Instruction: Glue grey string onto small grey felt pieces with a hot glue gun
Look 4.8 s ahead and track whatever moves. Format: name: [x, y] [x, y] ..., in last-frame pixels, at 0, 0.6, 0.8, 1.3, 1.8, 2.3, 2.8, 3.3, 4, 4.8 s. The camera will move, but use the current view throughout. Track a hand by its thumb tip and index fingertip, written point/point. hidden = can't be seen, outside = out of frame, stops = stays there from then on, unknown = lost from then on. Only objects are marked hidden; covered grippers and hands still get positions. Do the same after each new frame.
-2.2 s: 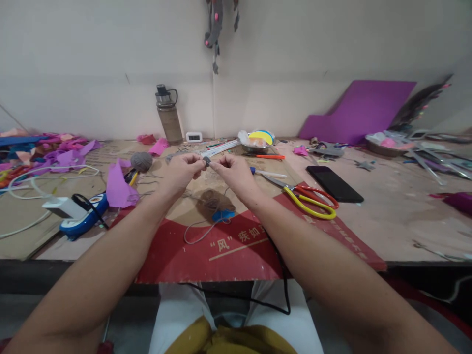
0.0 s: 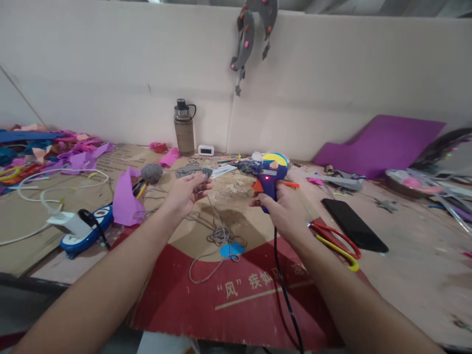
small grey and blue felt piece: [207, 172] [210, 174] [211, 174] [212, 175] [213, 175] [212, 175] [210, 174] [208, 173] [218, 178] [221, 187]
blue hot glue gun: [268, 182] [248, 186] [248, 186] [247, 186] [248, 186] [247, 187] [250, 186] [253, 190] [269, 202] [269, 202]
left hand: [205, 176]/[206, 177] [209, 177]/[210, 181] [212, 178]/[211, 181] [214, 177]/[210, 182] [215, 178]/[211, 182] [214, 177]/[211, 182] [211, 177]/[209, 181] [209, 176]/[206, 178] [219, 182]/[215, 182] [224, 189]/[221, 191]
right hand: [258, 193]/[258, 184] [246, 205]/[241, 193] [246, 205]/[241, 194] [246, 205]/[242, 196] [245, 203]/[241, 193] [244, 205]/[240, 192] [245, 203]/[242, 194] [250, 199]/[255, 200] [219, 187]/[224, 179] [226, 185]/[226, 191]

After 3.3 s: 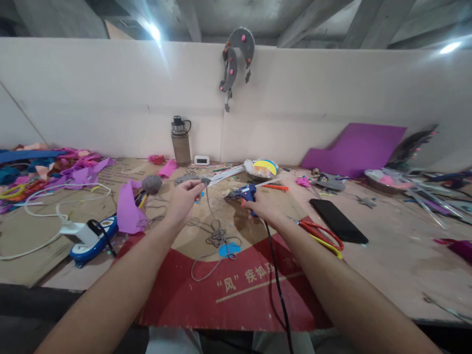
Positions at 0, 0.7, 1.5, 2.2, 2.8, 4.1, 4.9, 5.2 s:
small grey and blue felt piece: [206, 181] [215, 185] [218, 193] [215, 189] [221, 195] [220, 194] [197, 179] [189, 175]
blue hot glue gun: [246, 195] [257, 203] stops
grey string: [215, 236] [219, 236] [221, 238] [219, 237] [219, 235] [219, 234] [213, 233] [207, 229]
left hand: [207, 184]/[204, 186] [215, 189]/[212, 189] [220, 195]/[218, 197] [213, 191]/[213, 193] [219, 196]/[219, 193] [221, 195]/[219, 197] unknown
right hand: [245, 203]/[249, 204] [216, 194]/[220, 186] [222, 191]/[222, 197] [218, 192]/[219, 194] [224, 194]/[226, 198] [223, 193]/[225, 198] [214, 202]/[210, 207] [210, 217]/[214, 227]

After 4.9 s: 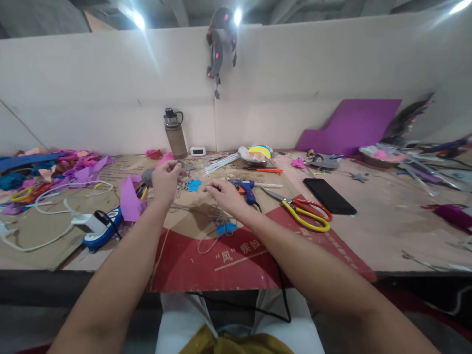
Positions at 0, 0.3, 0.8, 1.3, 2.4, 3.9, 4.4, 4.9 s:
small grey and blue felt piece: [191, 168] [183, 165] [223, 180] [218, 184] [216, 183] [202, 170] [205, 171] [209, 173]
scissors with red and yellow handles: [300, 210] [300, 210] [300, 210] [300, 210] [300, 210] [290, 207] [279, 198] [266, 187]
right hand: [208, 188]/[205, 193] [205, 201]/[209, 210] [224, 173]/[228, 179] [228, 177]/[233, 183] [228, 177]/[237, 187] [295, 207]/[293, 206] unknown

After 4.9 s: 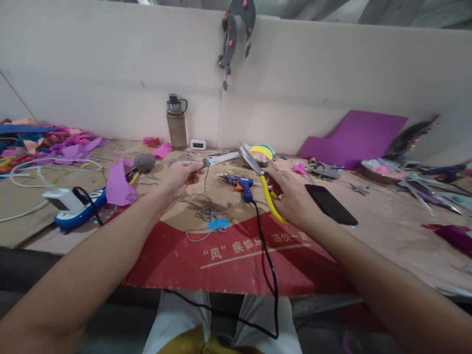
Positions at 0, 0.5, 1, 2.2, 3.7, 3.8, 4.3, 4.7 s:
small grey and blue felt piece: [206, 162] [213, 170] [213, 171] [214, 173] [199, 160] [195, 156] [192, 150] [202, 156]
scissors with red and yellow handles: [265, 183] [255, 183] [252, 185] [251, 185] [250, 194] [249, 194] [233, 211] [233, 208]
left hand: [203, 165]/[202, 169] [212, 170]/[207, 176] [213, 172]/[208, 178] [213, 171]/[209, 178] [201, 162]/[197, 166] [196, 159]/[192, 161] [191, 153]/[191, 155] [198, 155]/[200, 161]
right hand: [271, 193]/[261, 172] [257, 189]/[252, 172] [255, 192]/[248, 176] [255, 192]/[247, 177] [261, 197]/[246, 183] [258, 200]/[246, 186] [238, 213]/[233, 207] [242, 214]/[234, 206]

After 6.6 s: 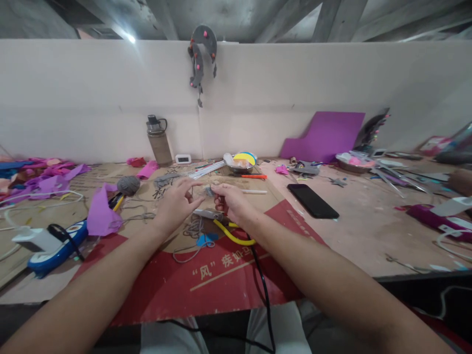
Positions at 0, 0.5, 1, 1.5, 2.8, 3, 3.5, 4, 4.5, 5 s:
small grey and blue felt piece: [209, 191] [205, 192] [210, 187] [205, 187] [196, 183] [203, 189] stops
left hand: [203, 198]/[203, 186] [197, 199]/[201, 197] [201, 185]/[202, 188] [206, 190]/[204, 198] [198, 188]/[195, 195] [203, 192]/[200, 199] [204, 193]/[204, 196] [203, 190]/[200, 197] [206, 192]/[203, 200] [205, 193]/[202, 202]
right hand: [209, 186]/[217, 192] [212, 176]/[209, 190] [213, 180]/[219, 189] [216, 180]/[215, 189] [217, 179]/[219, 188] [209, 186]/[210, 192] [210, 187]/[215, 195] [214, 179]/[210, 191] [207, 191]/[212, 196] [209, 185]/[212, 195]

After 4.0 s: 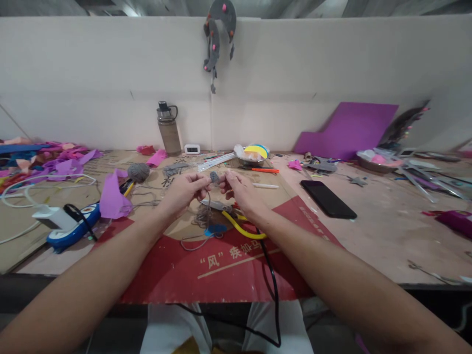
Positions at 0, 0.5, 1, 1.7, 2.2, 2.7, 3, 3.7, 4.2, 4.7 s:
small grey and blue felt piece: [215, 177] [216, 180] [217, 180] [217, 181] [217, 181] [217, 186] [214, 178] [210, 172] [198, 165] [216, 180]
left hand: [213, 179]/[209, 186] [216, 181]/[212, 189] [215, 183]/[211, 191] [208, 172]/[214, 188] [207, 184]/[208, 182] [212, 188]/[216, 180] [212, 180]/[210, 182] [211, 176]/[208, 181] [198, 167]/[196, 167] [211, 183]/[213, 177]
right hand: [226, 168]/[220, 181] [217, 180]/[222, 186] [219, 174]/[222, 185] [221, 178]/[224, 186] [222, 178]/[225, 186] [219, 181]/[226, 190] [221, 175]/[222, 183] [210, 190]/[211, 189] [212, 199]/[215, 203] [217, 175]/[223, 185]

